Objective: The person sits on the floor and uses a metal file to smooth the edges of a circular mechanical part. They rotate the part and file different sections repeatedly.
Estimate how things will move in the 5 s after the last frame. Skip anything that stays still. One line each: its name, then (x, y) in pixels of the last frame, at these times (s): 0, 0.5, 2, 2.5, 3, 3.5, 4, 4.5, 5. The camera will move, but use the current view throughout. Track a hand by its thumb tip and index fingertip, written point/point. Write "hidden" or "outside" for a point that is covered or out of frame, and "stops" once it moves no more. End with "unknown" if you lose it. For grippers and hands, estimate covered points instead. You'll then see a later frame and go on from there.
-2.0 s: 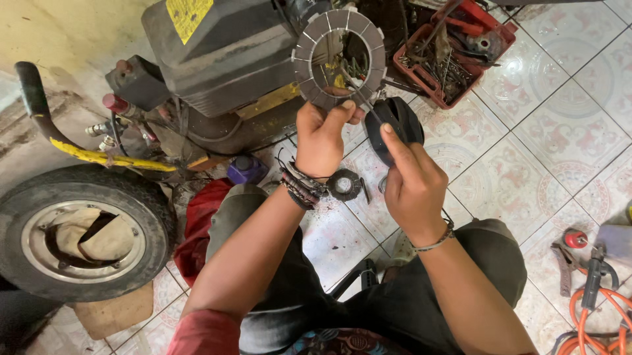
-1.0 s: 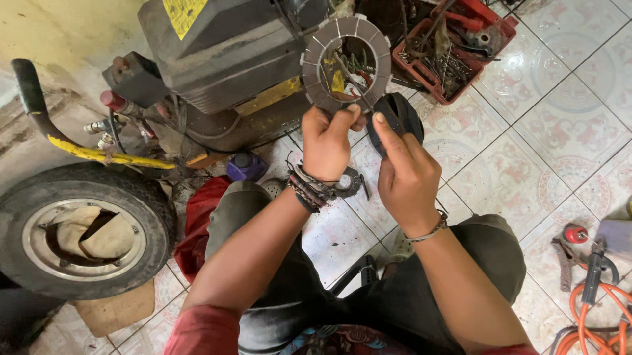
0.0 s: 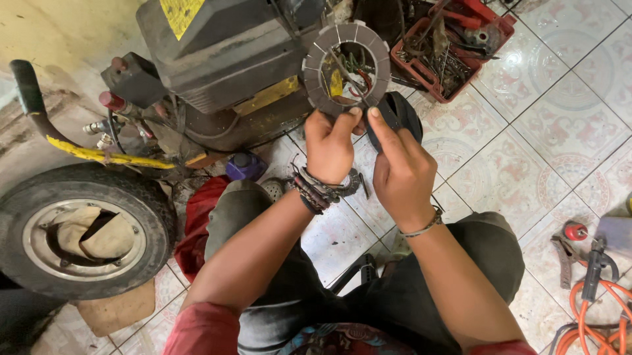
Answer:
grey grooved clutch plate ring: (347, 69) (344, 71) (307, 31) (360, 62) (328, 42) (319, 37) (317, 46) (352, 68) (348, 59)
thin metal hacksaw blade (file): (362, 99) (363, 101) (391, 107) (399, 107) (383, 105) (377, 111) (374, 111) (370, 103) (373, 100)
left hand: (352, 110)/(359, 113) (352, 109)/(359, 113) (322, 75)/(327, 73) (347, 93)/(355, 87) (339, 83)/(349, 92) (331, 77)/(339, 81) (331, 87)/(340, 96) (359, 105)/(367, 117) (355, 97)/(362, 105)
right hand: (395, 142)/(371, 113) (397, 143)/(372, 113) (419, 150)/(402, 122) (424, 146)/(408, 117) (411, 149)/(391, 119) (409, 154)/(386, 124) (407, 155)/(382, 125) (402, 147)/(379, 116) (404, 146)/(381, 113)

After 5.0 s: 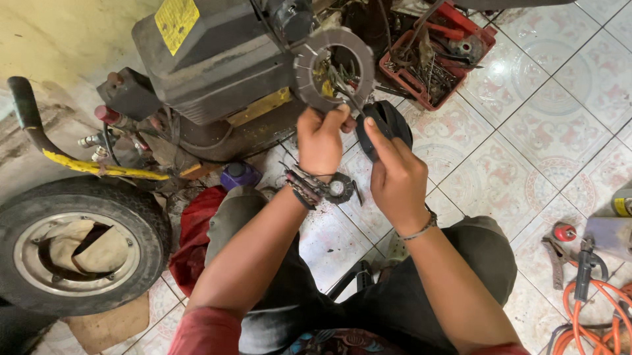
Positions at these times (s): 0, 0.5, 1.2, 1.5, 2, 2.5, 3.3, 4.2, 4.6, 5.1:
grey grooved clutch plate ring: (335, 71) (324, 68) (337, 72) (322, 65) (288, 42) (346, 69) (322, 55) (345, 78) (295, 40) (308, 47)
thin metal hacksaw blade (file): (359, 108) (361, 111) (360, 108) (359, 116) (375, 125) (374, 111) (364, 112) (361, 105) (378, 114) (366, 120)
left hand: (343, 106)/(350, 114) (336, 103)/(342, 113) (344, 107)/(353, 119) (332, 102)/(339, 112) (299, 83)/(308, 91) (332, 98)/(339, 95) (331, 94)/(337, 100) (352, 113)/(359, 121) (308, 79)/(314, 86) (319, 85)/(327, 92)
right hand: (390, 152)/(367, 121) (392, 156)/(368, 124) (392, 154)/(367, 120) (391, 160)/(366, 130) (408, 166)/(384, 137) (403, 148)/(385, 124) (393, 154)/(371, 124) (386, 149)/(368, 118) (408, 158)/(386, 126) (398, 160)/(374, 131)

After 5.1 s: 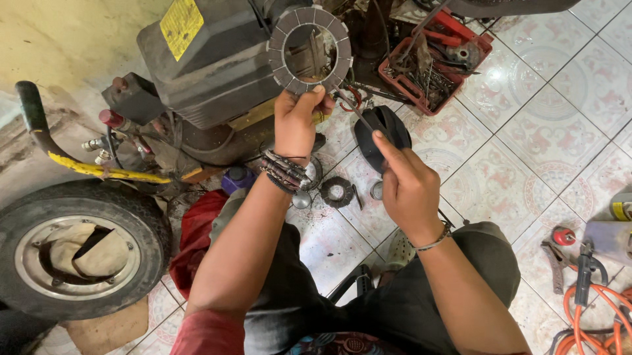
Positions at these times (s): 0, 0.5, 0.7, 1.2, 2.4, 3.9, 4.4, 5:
grey grooved clutch plate ring: (310, 52) (315, 61) (315, 66) (304, 47) (340, 65) (330, 59) (317, 52) (399, 117)
thin metal hacksaw blade (file): (366, 123) (363, 122) (358, 119) (377, 129) (384, 111) (375, 122) (397, 112) (443, 118)
left hand: (320, 89)/(328, 96) (325, 96)/(333, 101) (324, 101)/(333, 105) (314, 86)/(324, 90) (349, 103)/(353, 98) (338, 100)/(344, 100) (325, 93)/(331, 96) (383, 149)/(385, 150)
right hand: (397, 163)/(374, 134) (396, 163)/(372, 134) (392, 162)/(366, 132) (410, 170)/(384, 141) (406, 153)/(389, 123) (402, 162)/(383, 133) (415, 151)/(405, 122) (430, 140)/(454, 113)

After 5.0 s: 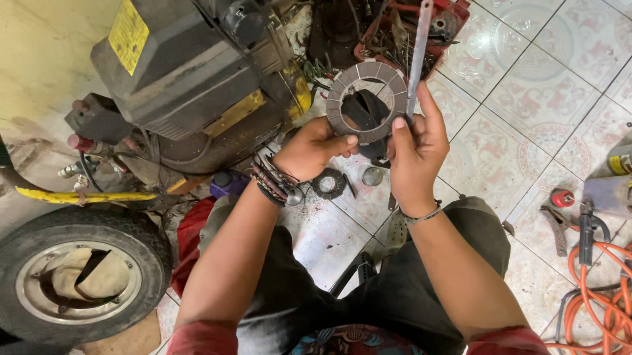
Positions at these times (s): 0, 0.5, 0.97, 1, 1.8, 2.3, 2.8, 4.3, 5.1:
grey grooved clutch plate ring: (367, 103) (362, 113) (345, 141) (345, 142) (346, 137) (331, 163) (323, 161) (286, 150) (281, 148)
thin metal hacksaw blade (file): (412, 99) (404, 111) (381, 132) (380, 134) (376, 133) (359, 152) (358, 155) (318, 177) (317, 179)
left hand: (357, 138)/(359, 138) (286, 97)/(299, 93) (290, 134)/(295, 134) (291, 136)/(297, 136) (313, 148)/(317, 156) (323, 172)/(328, 173) (329, 181)/(334, 181) (298, 171)/(306, 169) (293, 170)/(300, 167)
right hand: (402, 122)/(422, 91) (394, 128)/(415, 97) (373, 151)/(387, 127) (373, 152)/(387, 128) (369, 144)/(381, 125) (357, 167)/(365, 146) (360, 180)/(366, 153) (354, 209)/(327, 188) (356, 210)/(327, 189)

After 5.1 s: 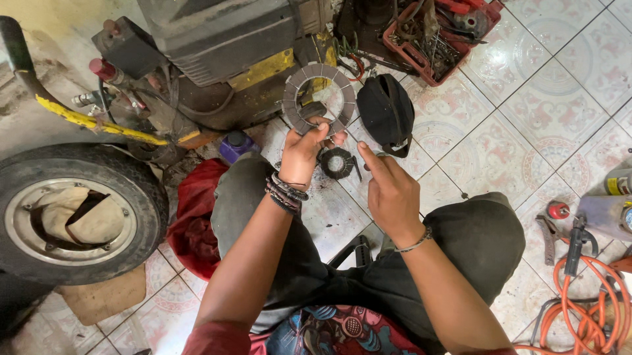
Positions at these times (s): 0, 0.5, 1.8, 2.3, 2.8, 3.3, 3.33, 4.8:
grey grooved clutch plate ring: (319, 101) (322, 100) (324, 102) (332, 106) (329, 103) (323, 101) (322, 102) (330, 106)
left hand: (328, 124)/(334, 124) (329, 124)/(335, 125) (332, 128)/(339, 129) (338, 131)/(345, 135) (335, 128)/(343, 132) (328, 127)/(337, 130) (330, 128)/(338, 131) (335, 130)/(343, 132)

